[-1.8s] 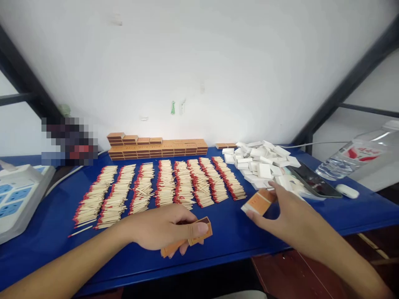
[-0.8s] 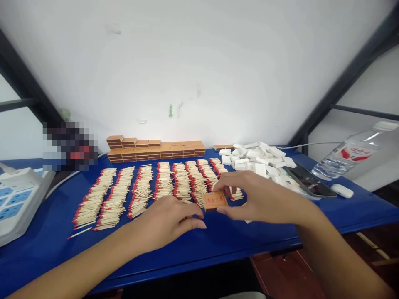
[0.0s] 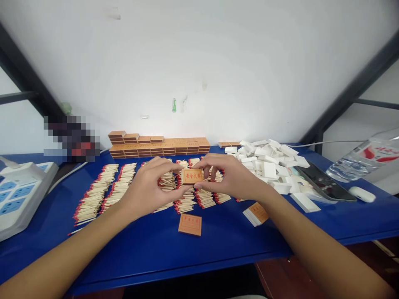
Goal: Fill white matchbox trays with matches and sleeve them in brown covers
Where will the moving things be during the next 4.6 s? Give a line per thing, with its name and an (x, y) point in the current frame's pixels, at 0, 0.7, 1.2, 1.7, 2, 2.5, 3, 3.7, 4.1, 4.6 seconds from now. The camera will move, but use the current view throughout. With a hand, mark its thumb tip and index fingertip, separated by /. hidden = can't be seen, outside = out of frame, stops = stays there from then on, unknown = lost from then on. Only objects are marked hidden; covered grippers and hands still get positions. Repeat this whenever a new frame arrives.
brown matchbox sleeve: (192, 176) (188, 174) (221, 173) (207, 173) (205, 172) (206, 173) (208, 171) (225, 166) (236, 162) (219, 179)
brown matchbox sleeve: (190, 224) (190, 224) (190, 224) (190, 224) (190, 224) (190, 224) (190, 224) (191, 225) (190, 224) (193, 186)
white matchbox tray: hidden (174, 178) (179, 174) (185, 177) (185, 175) (184, 173) (184, 171) (271, 140) hidden hidden
left hand: (187, 184)/(185, 169) (186, 182)/(184, 167) (188, 185)/(183, 168) (188, 182)/(182, 168) (183, 175)/(180, 173) (180, 176)/(181, 171) (179, 169)/(179, 162) (190, 220)/(183, 210) (182, 232)/(181, 222) (189, 195)/(186, 183)
right hand: (196, 187)/(195, 173) (189, 179)/(195, 182) (206, 162)/(213, 162) (190, 176)/(193, 179) (190, 176)/(193, 178) (193, 175)/(193, 175) (193, 170)/(193, 169) (275, 134)/(282, 139) (228, 136)/(225, 151) (199, 180)/(202, 183)

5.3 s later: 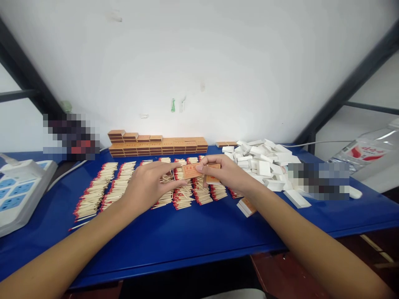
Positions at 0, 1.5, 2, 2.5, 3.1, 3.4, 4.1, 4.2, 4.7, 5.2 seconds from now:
brown matchbox sleeve: (212, 173) (224, 177) (209, 184) (190, 178) (182, 181) (182, 179) (182, 174) (182, 174) (190, 174) (268, 150)
brown matchbox sleeve: (191, 170) (217, 166) (207, 169) hidden hidden hidden hidden hidden hidden hidden
white matchbox tray: (179, 174) (181, 171) (186, 176) (171, 173) (164, 170) (164, 167) (164, 163) (164, 162) (170, 164) (252, 145)
left hand: (187, 183)/(181, 166) (186, 180)/(178, 164) (190, 186)/(185, 169) (165, 171)/(165, 175) (160, 173)/(159, 175) (160, 169)/(159, 169) (162, 163)/(160, 161) (162, 162)/(160, 160) (166, 162)/(164, 162) (170, 164)/(168, 166)
right hand: (194, 168)/(201, 174) (205, 167)/(212, 166) (189, 174)/(191, 176) (173, 172)/(177, 173) (169, 174)/(173, 175) (171, 170)/(173, 170) (174, 165)/(173, 165) (174, 165)/(174, 164) (177, 161)/(178, 164) (260, 140)/(263, 145)

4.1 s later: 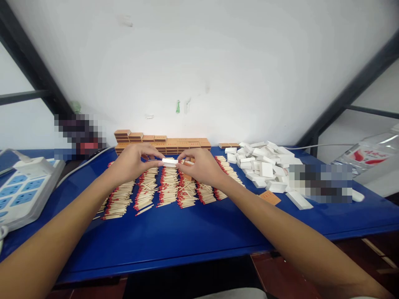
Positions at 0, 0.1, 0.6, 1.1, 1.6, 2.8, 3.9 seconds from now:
brown matchbox sleeve: (186, 174) (186, 173) (194, 174) (271, 151) (269, 147) (190, 172) (185, 171)
white matchbox tray: (170, 162) (170, 162) (175, 163) (255, 146) (259, 144) hidden hidden
left hand: (168, 162)/(165, 160) (168, 162)/(165, 159) (172, 161)/(169, 161) (176, 163)/(173, 165) (178, 166)/(174, 168) (195, 181)/(192, 172) (181, 178)/(181, 159)
right hand: (179, 165)/(178, 164) (179, 164)/(179, 164) (183, 161)/(183, 164) (263, 142)/(266, 147) (260, 135)/(265, 144) (201, 151)/(192, 157) (187, 182)/(190, 174)

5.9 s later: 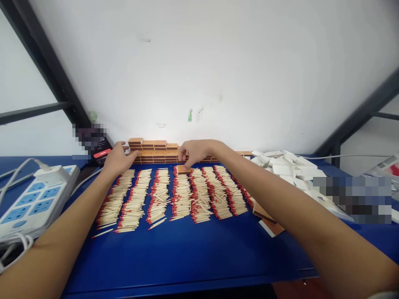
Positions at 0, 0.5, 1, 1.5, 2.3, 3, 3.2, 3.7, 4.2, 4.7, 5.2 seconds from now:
brown matchbox sleeve: (183, 169) (173, 146) (171, 143) stops
brown matchbox sleeve: hidden hidden hidden hidden (137, 163) (162, 155) (178, 164) (189, 147) (185, 146) stops
brown matchbox sleeve: (263, 212) (263, 212) (263, 212) (263, 212) (263, 212) (263, 212) (263, 212) (263, 212) (263, 212) (263, 212) (257, 206)
left hand: (138, 153)/(126, 142) (139, 154)/(128, 143) (141, 154)/(130, 144) (141, 154)/(131, 144) (139, 150)/(131, 148) (166, 152)/(161, 161) (179, 159)/(172, 169) (139, 146)/(132, 143) (143, 152)/(131, 145) (142, 150)/(129, 145) (142, 143)/(123, 134)
right hand: (186, 171)/(182, 163) (179, 153)/(175, 145) (175, 144)/(173, 143) (177, 146)/(176, 142) (270, 190)/(273, 198) (221, 175)/(222, 180) (181, 176)/(186, 161) (188, 151)/(190, 145) (183, 148)/(184, 144) (197, 141)/(201, 145) (261, 216)/(263, 205)

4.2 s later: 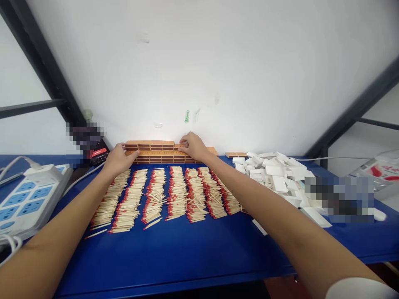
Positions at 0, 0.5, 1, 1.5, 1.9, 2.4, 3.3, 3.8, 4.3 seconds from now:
brown matchbox sleeve: (254, 209) (254, 209) (249, 205) (266, 217) (265, 227) (239, 211) (196, 176) (205, 173) (250, 144)
white matchbox tray: hidden hidden hidden hidden hidden (232, 215) (191, 178) (194, 176) (188, 173)
brown matchbox: (268, 225) (268, 225) (268, 225) (270, 228) (267, 237) (252, 230) stops
left hand: (139, 152)/(127, 145) (138, 150)/(125, 145) (138, 143)/(120, 133) (140, 144)/(124, 133) (146, 146)/(134, 133) (183, 171)/(180, 162) (195, 184)/(195, 172) (199, 187)/(194, 171) (194, 181)/(188, 167)
right hand: (180, 149)/(180, 145) (194, 142)/(198, 145) (254, 214)/(256, 205) (276, 233)/(269, 217) (277, 243)/(272, 225) (247, 225)/(242, 206) (205, 184)/(210, 178) (213, 170)/(219, 179) (255, 139)/(260, 150)

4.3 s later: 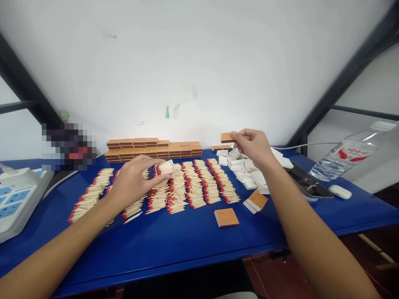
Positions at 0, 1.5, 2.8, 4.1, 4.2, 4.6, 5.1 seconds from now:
brown matchbox sleeve: (228, 137) (224, 163) (222, 157) stops
white matchbox tray: (165, 169) (206, 167) (206, 164) (201, 156) (199, 156) stops
left hand: (170, 176)/(165, 163) (209, 170)/(207, 160) (200, 167)/(203, 166) (195, 154)/(197, 147) (193, 154)/(194, 147) (190, 153)/(190, 147) (191, 154)/(191, 148)
right hand: (228, 132)/(235, 142) (210, 166)/(212, 168) (212, 167)/(211, 166) (211, 159)/(210, 160) (212, 163)/(211, 166) (216, 175)/(216, 176) (215, 176)/(216, 178)

